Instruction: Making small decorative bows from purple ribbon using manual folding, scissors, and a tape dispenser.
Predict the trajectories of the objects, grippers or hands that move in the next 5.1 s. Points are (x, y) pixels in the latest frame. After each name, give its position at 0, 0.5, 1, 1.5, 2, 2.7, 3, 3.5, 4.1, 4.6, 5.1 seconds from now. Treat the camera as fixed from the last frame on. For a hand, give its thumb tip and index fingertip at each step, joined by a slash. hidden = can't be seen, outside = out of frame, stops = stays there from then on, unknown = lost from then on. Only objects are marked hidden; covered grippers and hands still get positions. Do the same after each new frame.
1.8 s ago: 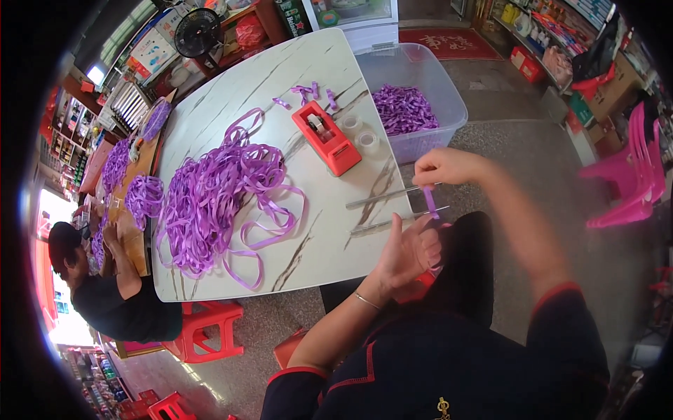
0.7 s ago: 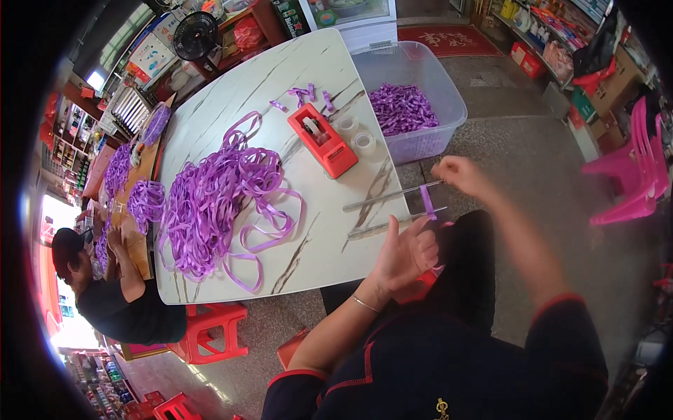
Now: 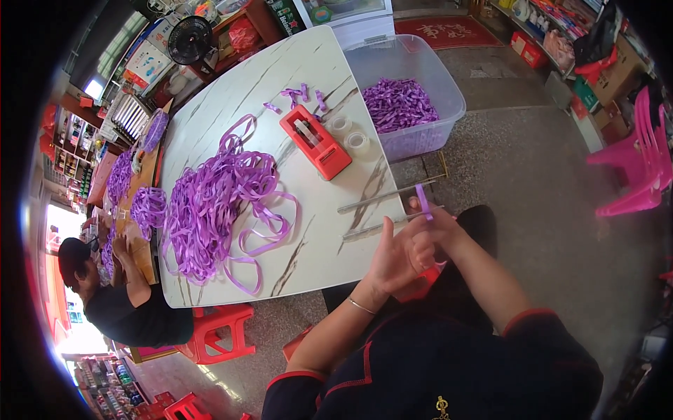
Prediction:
small folded purple ribbon bow: (424, 202) (422, 202) (422, 202) (421, 203) (419, 203) (419, 197) (421, 204) (421, 205) (417, 205) (476, 193) (421, 226)
left hand: (386, 214)/(435, 216) (386, 215)/(431, 216) (386, 214)/(430, 216) (386, 215)/(431, 217) (388, 215)/(435, 217) (388, 214)/(433, 216) (387, 215)/(431, 217) (386, 215)/(431, 217) (400, 226)/(437, 235) (405, 237)/(418, 222) (405, 240)/(408, 224)
right hand: (420, 204)/(412, 206) (434, 188)/(427, 198) (432, 196)/(428, 200) (431, 197)/(423, 204) (410, 201)/(402, 210) (415, 201)/(432, 201) (425, 198)/(433, 199) (423, 200)/(419, 202) (425, 191)/(409, 197) (473, 186)/(465, 199) (434, 222)/(423, 218)

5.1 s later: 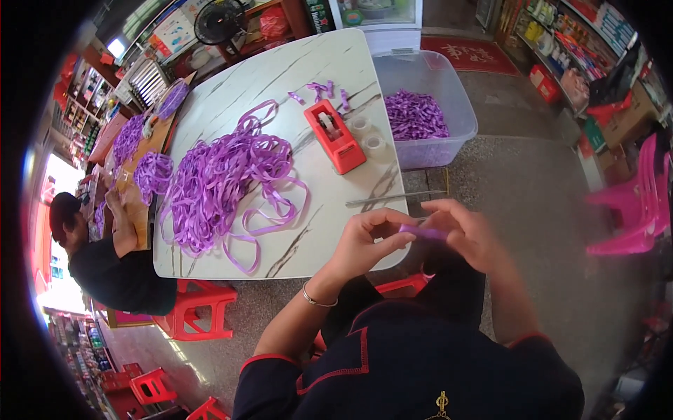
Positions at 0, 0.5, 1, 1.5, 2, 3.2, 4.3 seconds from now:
small folded purple ribbon bow: (423, 232) (349, 140) (315, 89) stops
purple ribbon loop: (242, 253) (242, 253) (242, 253) (250, 261) (178, 216) (445, 275) (437, 227)
left hand: (409, 239)/(414, 226) (329, 142)/(332, 136) (281, 127)/(282, 133) (265, 245)/(245, 239) (164, 190)/(177, 180) (369, 301)/(389, 265) (398, 270)/(400, 227)
right hand: (440, 226)/(428, 222) (386, 235)/(377, 238) (372, 256)/(370, 258) (371, 259)/(371, 260) (372, 258)/(371, 258) (462, 225)/(455, 232) (459, 219)/(459, 211)

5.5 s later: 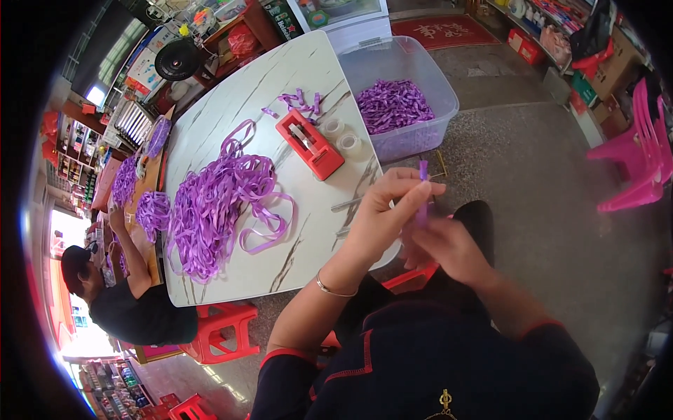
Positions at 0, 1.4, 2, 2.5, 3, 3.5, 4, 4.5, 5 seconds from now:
purple ribbon loop: (423, 194) (429, 234) (429, 255) (430, 260) (426, 262) (438, 262) (425, 261) (435, 275) (441, 175)
left hand: (424, 190)/(437, 189) (347, 237)/(348, 262) (368, 239)/(359, 270) (385, 261)/(384, 274) (390, 255)/(378, 284) (403, 276)/(397, 273) (413, 256)/(402, 280) (423, 281)/(420, 281) (392, 176)/(392, 173)
right hand: (418, 236)/(408, 231) (488, 231)/(501, 190) (411, 264)/(421, 206) (410, 251)/(409, 246) (414, 267)/(417, 240) (422, 251)/(426, 257) (440, 258)/(436, 247) (442, 271)/(445, 282) (441, 185)/(437, 185)

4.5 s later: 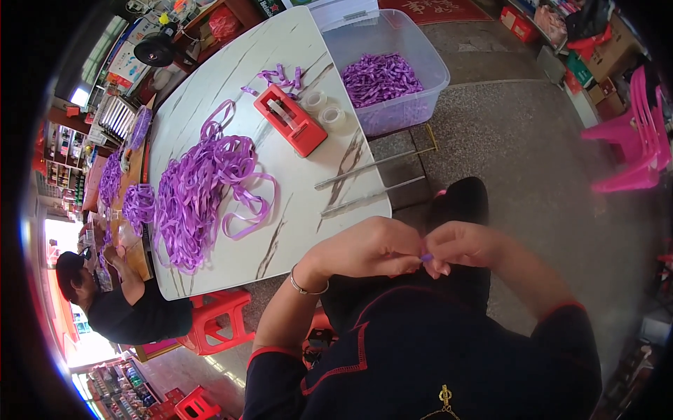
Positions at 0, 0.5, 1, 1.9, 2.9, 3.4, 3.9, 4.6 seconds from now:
purple ribbon loop: (427, 257) (430, 149) (405, 181) (418, 213) (423, 241) (442, 205) (384, 131) (415, 207)
left hand: (414, 264)/(411, 264) (378, 151)/(378, 147) (392, 153)/(389, 149) (396, 155)/(388, 152) (396, 151)/(385, 149) (396, 155)/(388, 153) (384, 148)/(380, 149) (396, 159)/(390, 158)
right hand: (435, 253)/(438, 265) (431, 160)/(426, 159) (407, 177)/(403, 176) (441, 271)/(435, 272) (444, 336)/(433, 321) (484, 285)/(471, 246) (361, 74)/(353, 83) (437, 263)/(428, 254)

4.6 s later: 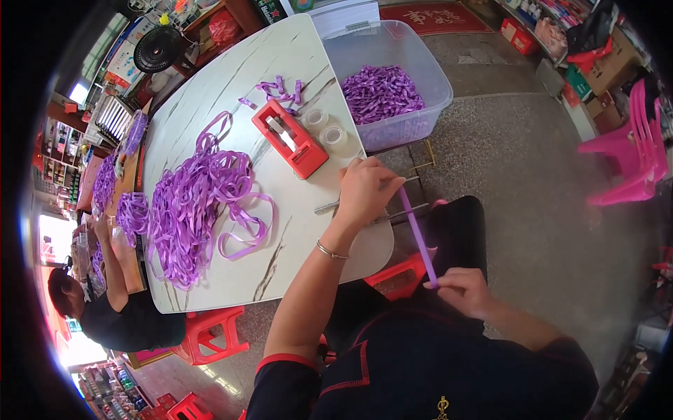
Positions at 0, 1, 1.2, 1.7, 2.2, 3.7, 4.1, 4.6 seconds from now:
purple ribbon loop: (417, 233) (405, 198) (405, 196) (406, 195) (405, 195) (397, 216) (405, 202) (410, 207)
left hand: (399, 182)/(393, 181) (400, 181)/(394, 180) (400, 180)/(393, 180) (405, 235)/(414, 232) (378, 210)/(414, 216) (407, 237)/(418, 214) stops
right hand: (437, 289)/(429, 281) (409, 206)/(404, 206) (412, 209)/(411, 210) (411, 211)/(407, 212) (416, 207)/(412, 216) (322, 161)/(330, 154) (390, 185)/(402, 185) (406, 198)/(413, 189)

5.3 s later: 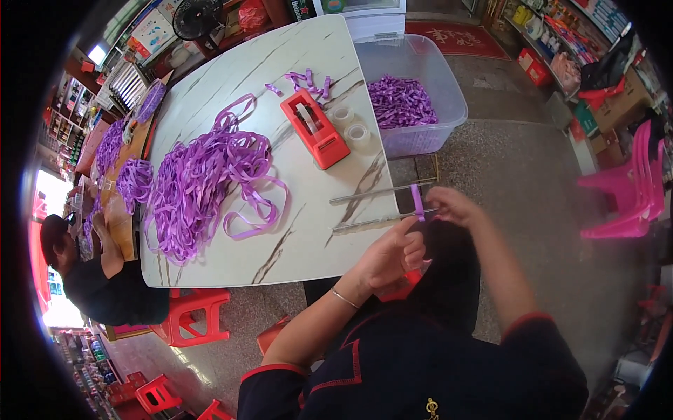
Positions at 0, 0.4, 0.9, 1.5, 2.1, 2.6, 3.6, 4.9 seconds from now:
purple ribbon loop: (419, 203) (418, 203) (416, 203) (415, 202) (418, 202) (417, 202) (478, 179) (278, 118)
left hand: (411, 238)/(422, 218) (410, 238)/(427, 220) (410, 238)/(423, 217) (410, 237)/(423, 219) (412, 238)/(426, 217) (413, 236)/(429, 217) (252, 199)/(246, 196) (260, 138)/(257, 134)
right hand: (430, 190)/(426, 196) (411, 201)/(399, 203) (428, 190)/(420, 198) (414, 200)/(406, 205) (429, 191)/(421, 204) (421, 195)/(420, 201) (466, 160)/(464, 166) (271, 148)/(267, 143)

